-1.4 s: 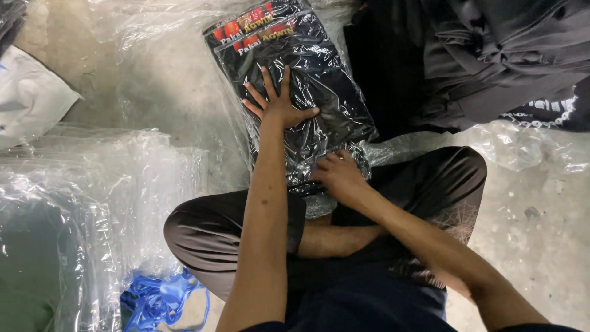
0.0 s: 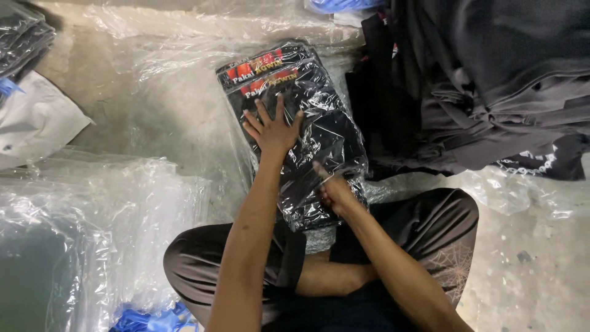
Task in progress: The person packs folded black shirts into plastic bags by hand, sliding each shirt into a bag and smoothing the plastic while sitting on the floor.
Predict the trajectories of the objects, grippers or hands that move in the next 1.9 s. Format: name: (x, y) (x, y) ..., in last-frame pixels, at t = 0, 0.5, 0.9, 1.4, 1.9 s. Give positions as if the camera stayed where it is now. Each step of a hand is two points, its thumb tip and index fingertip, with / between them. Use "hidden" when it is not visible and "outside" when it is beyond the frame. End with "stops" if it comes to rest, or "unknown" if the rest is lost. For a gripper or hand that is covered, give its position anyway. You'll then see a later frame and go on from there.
folded black shirt with red and yellow print: (302, 148) (433, 273) (475, 193) (535, 77) (535, 77)
clear plastic shirt bag: (300, 140) (303, 151) (309, 155) (311, 153) (307, 160)
left hand: (305, 118)/(281, 104) (299, 122)/(273, 101) (315, 172)/(290, 145) (309, 175)/(288, 150) (283, 227)/(278, 224)
right hand: (316, 170)/(319, 188) (473, 254)/(453, 235) unknown

